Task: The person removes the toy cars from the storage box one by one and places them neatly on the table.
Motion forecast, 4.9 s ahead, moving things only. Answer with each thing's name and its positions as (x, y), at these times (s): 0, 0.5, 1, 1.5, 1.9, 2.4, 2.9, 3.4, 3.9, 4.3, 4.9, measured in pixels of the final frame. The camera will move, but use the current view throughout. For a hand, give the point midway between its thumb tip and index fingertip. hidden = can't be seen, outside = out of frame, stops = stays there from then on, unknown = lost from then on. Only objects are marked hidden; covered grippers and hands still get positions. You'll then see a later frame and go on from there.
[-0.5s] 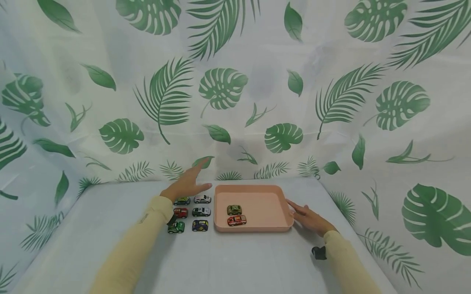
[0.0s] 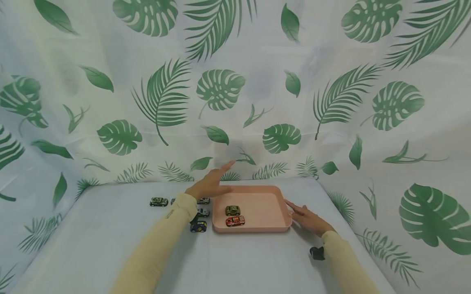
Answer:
olive green toy car: (233, 211) (233, 211) (233, 211) (236, 209) (236, 209) (235, 206) (231, 198) (215, 192) (188, 193) (168, 201) (160, 212)
left hand: (242, 175) (254, 181) (256, 191) (256, 200) (253, 200) (252, 198) (247, 191) (230, 184) (203, 184) (184, 190) (174, 202)

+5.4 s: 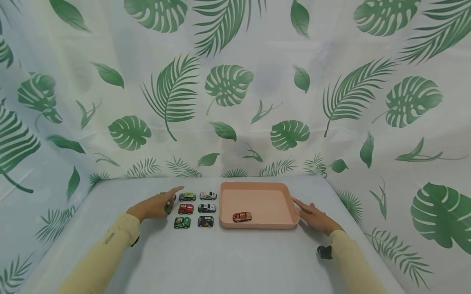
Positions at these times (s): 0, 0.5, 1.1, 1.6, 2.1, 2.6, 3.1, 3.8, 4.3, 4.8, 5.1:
red-orange toy car: (241, 216) (241, 216) (241, 216) (241, 216) (241, 216) (241, 216) (243, 218) (245, 214) (238, 201) (220, 198) (209, 198)
left hand: (183, 201) (196, 184) (222, 172) (246, 173) (264, 186) (270, 202) (268, 210) (265, 207) (256, 194) (241, 191) (228, 192)

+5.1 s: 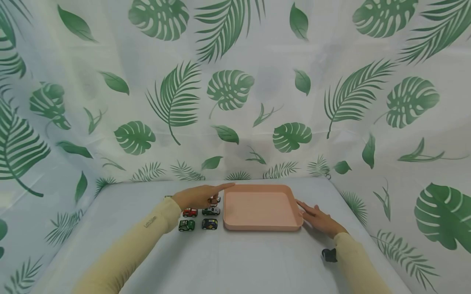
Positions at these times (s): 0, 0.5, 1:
red-orange toy car: (212, 200) (189, 207) (172, 216)
left hand: (231, 194) (207, 199) (192, 206)

